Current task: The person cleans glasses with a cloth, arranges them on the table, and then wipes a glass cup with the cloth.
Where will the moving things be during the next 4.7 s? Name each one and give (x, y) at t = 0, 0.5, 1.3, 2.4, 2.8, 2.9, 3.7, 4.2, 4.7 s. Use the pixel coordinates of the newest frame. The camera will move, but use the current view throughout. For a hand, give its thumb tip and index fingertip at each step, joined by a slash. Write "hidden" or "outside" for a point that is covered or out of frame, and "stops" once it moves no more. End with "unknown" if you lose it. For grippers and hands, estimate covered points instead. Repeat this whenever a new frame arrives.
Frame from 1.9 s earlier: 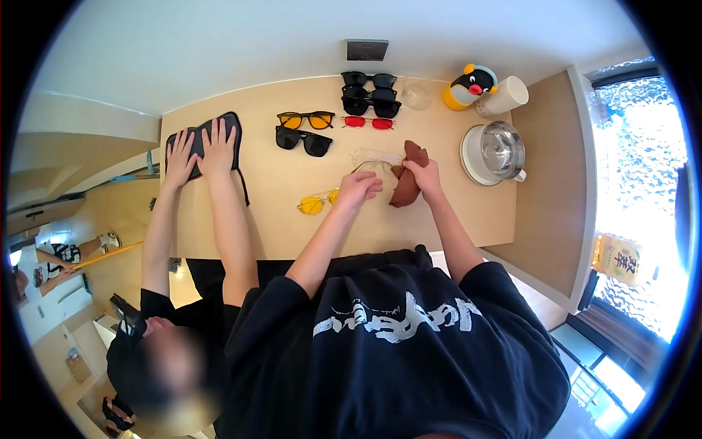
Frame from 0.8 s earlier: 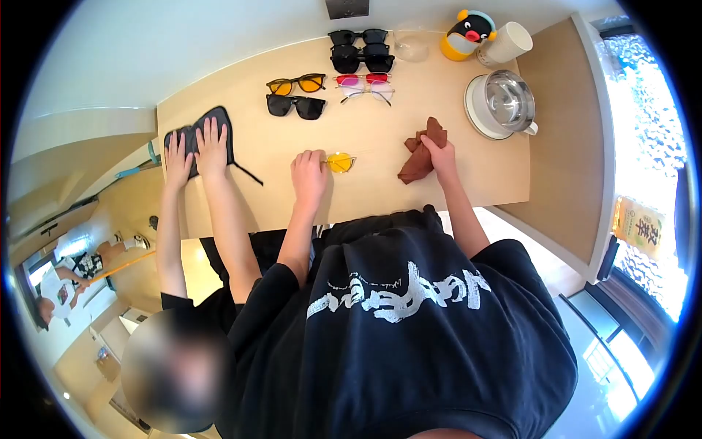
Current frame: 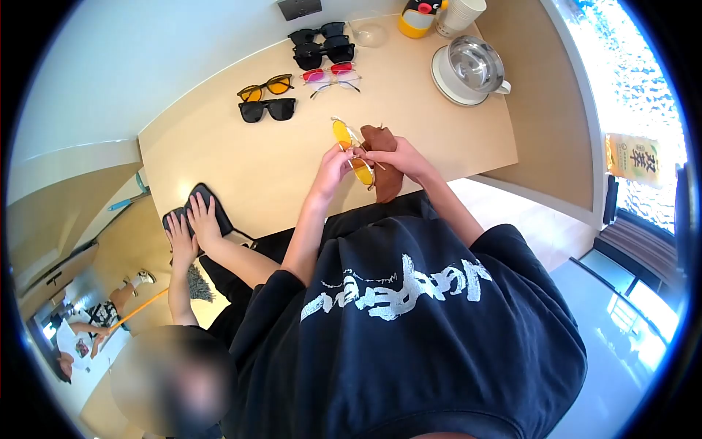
brown cleaning cloth: (384, 161) (422, 149) (437, 124) (411, 125) (408, 135) (405, 144) (438, 121) (435, 128) (447, 87)
yellow-lens metal-framed glasses: (353, 153) (380, 159) (404, 121) (370, 92) (363, 100) (356, 108) (421, 136) (413, 147) (368, 134)
left hand: (349, 151)/(360, 151) (376, 155)/(380, 160) (400, 123)/(409, 123) (362, 93)/(372, 88) (355, 103)/(365, 96) (345, 110)/(352, 103) (415, 136)/(417, 148) (410, 151)/(408, 162) (359, 134)/(368, 143)
right hand: (370, 154)/(367, 146) (414, 146)/(409, 137) (447, 108)/(433, 106) (419, 122)/(410, 114) (403, 142)/(409, 127) (404, 146)/(410, 132) (453, 94)/(431, 98) (443, 101)/(429, 105) (469, 77)/(451, 70)

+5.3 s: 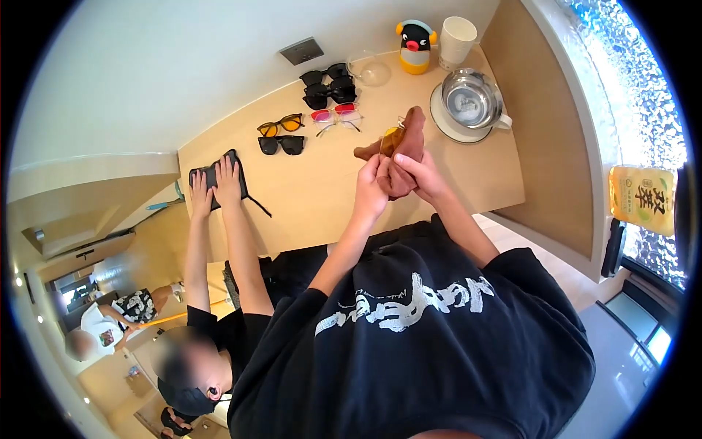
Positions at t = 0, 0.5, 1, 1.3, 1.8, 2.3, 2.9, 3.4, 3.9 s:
brown cleaning cloth: (401, 153) (385, 159) (389, 154) (395, 154) (369, 166) (374, 180) (385, 165) (378, 194) (370, 199)
yellow-lens metal-framed glasses: (386, 150) (371, 160) (375, 168) (377, 173) (321, 147) (337, 159) (354, 181) (345, 206) (337, 206)
left hand: (388, 159)/(393, 168) (373, 177)/(379, 160) (378, 179)/(385, 163) (376, 177)/(385, 166) (317, 150)/(330, 151) (333, 160)/(348, 156) (352, 185)/(359, 192) (343, 205)/(342, 204) (339, 206)/(337, 202)
right hand: (399, 153)/(390, 149) (385, 141)/(378, 146) (385, 141)/(381, 142) (387, 134)/(384, 134) (381, 147)/(367, 146) (369, 166)/(371, 157) (386, 140)/(384, 138) (363, 185)/(362, 179) (360, 195)/(360, 187)

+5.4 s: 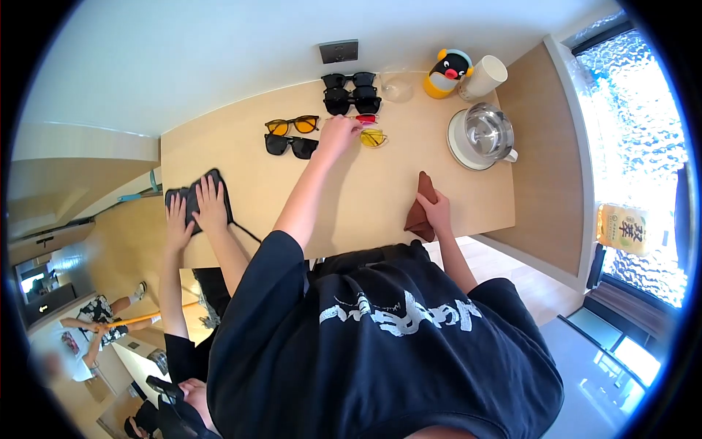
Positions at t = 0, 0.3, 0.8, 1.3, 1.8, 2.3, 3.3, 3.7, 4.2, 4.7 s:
brown cleaning cloth: (421, 209) (416, 202) (396, 186) (411, 202) (413, 190) (391, 182) (438, 155) (433, 202) (445, 217) (434, 193)
black sunglasses: (291, 145) (291, 145) (291, 146) (288, 157) (295, 174) (364, 185) (374, 195) (382, 218) (390, 221) (381, 208)
left hand: (358, 132)/(358, 127) (357, 136)/(358, 130) (303, 139)/(305, 130) (290, 166)/(287, 155) (293, 179)/(294, 180) (359, 193)/(364, 187) (373, 187)/(377, 204) (383, 210)/(380, 225) (391, 210)/(387, 226) (386, 199)/(383, 214)
right hand: (419, 195)/(422, 193) (413, 188)/(414, 185) (393, 171)/(393, 168) (410, 189)/(403, 177) (395, 208)/(404, 182) (403, 190)/(385, 178) (451, 172)/(442, 165) (433, 197)/(411, 178) (444, 197)/(419, 191) (443, 179)/(424, 180)

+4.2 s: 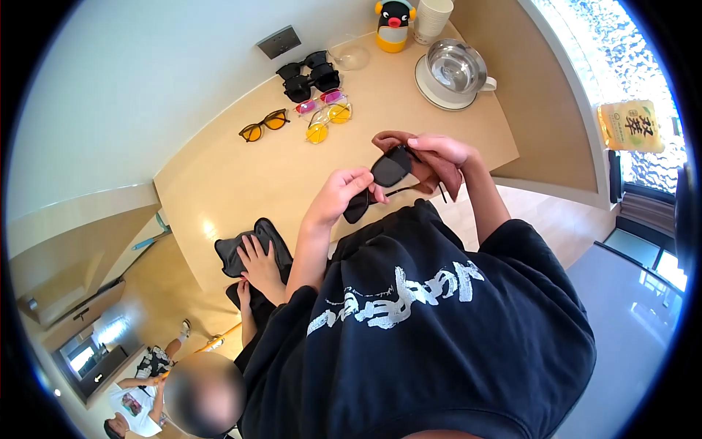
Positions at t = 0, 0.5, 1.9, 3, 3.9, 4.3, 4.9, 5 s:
brown cleaning cloth: (426, 162) (411, 143) (358, 165) (410, 120) (359, 156) (368, 153) (378, 129) (380, 128)
black sunglasses: (375, 184) (362, 174) (324, 137) (356, 134) (340, 132) (335, 139) (363, 140) (365, 144)
left hand: (365, 172)/(368, 190) (357, 162)/(359, 178) (309, 139)/(326, 136) (348, 136)/(358, 132) (335, 135)/(350, 134) (330, 141)/(348, 142) (368, 150)/(368, 160) (369, 153)/(369, 161)
right hand: (414, 141)/(392, 145) (414, 125)/(397, 133) (355, 147)/(344, 149) (417, 99)/(401, 109) (351, 163)/(352, 141) (369, 136)/(365, 131) (371, 134)/(365, 123) (374, 124)/(369, 118)

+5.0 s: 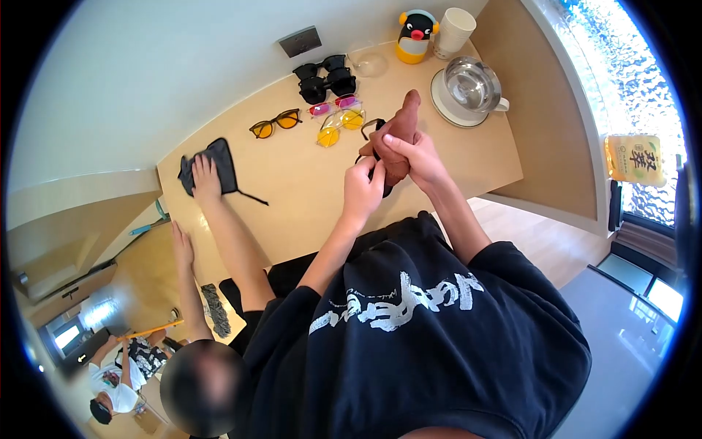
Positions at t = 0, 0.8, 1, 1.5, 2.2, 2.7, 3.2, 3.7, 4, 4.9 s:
brown cleaning cloth: (396, 139) (398, 167) (396, 168) (427, 118) (352, 174) (401, 166) (412, 160) (423, 157) (431, 158) (386, 151)
black sunglasses: (378, 154) (378, 190) (378, 193) (350, 177) (326, 155) (313, 166) (368, 178) (388, 173) (388, 171) (356, 156)
left hand: (383, 162)/(381, 171) (385, 202)/(378, 200) (386, 207)/(378, 205) (344, 179)/(352, 194) (314, 149)/(324, 152) (299, 159)/(306, 169) (368, 183)/(366, 194) (383, 177)/(376, 171) (345, 160)/(348, 157) (283, 139)/(281, 134)
right hand: (391, 136)/(386, 128) (394, 172)/(396, 171) (390, 157)/(386, 163) (437, 109)/(420, 101) (351, 199)/(358, 178) (403, 191)/(408, 178) (407, 156)/(396, 132) (410, 162)/(408, 141) (421, 152)/(417, 139) (375, 140)/(376, 136)

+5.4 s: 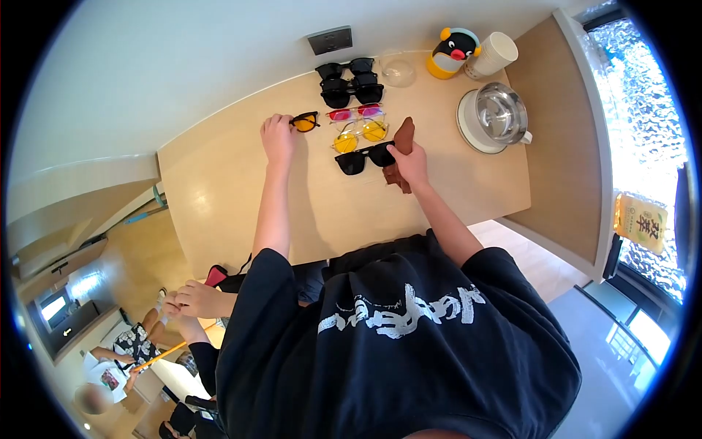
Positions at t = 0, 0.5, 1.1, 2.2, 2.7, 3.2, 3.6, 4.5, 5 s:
brown cleaning cloth: (401, 154) (400, 157) (442, 193) (492, 195) (490, 201) (504, 180) (500, 194) (478, 186) (468, 186)
amber-lens dark-framed glasses: (293, 123) (290, 143) (315, 163) (469, 171) (474, 167) (441, 168) (429, 173) (456, 163) (450, 157)
left hand: (292, 128)/(291, 118) (289, 151)/(284, 147) (309, 169)/(315, 161) (474, 187)/(473, 174) (471, 176)/(475, 174) (435, 167)/(446, 176) (419, 168)/(430, 182) (467, 184)/(458, 172) (470, 180)/(452, 171)
right hand: (390, 147)/(396, 145) (391, 146)/(403, 144) (467, 191)/(457, 166) (521, 170)/(498, 159) (503, 200)/(489, 196) (519, 175)/(508, 173) (514, 190)/(511, 191) (486, 196)/(490, 181) (481, 196)/(490, 184)

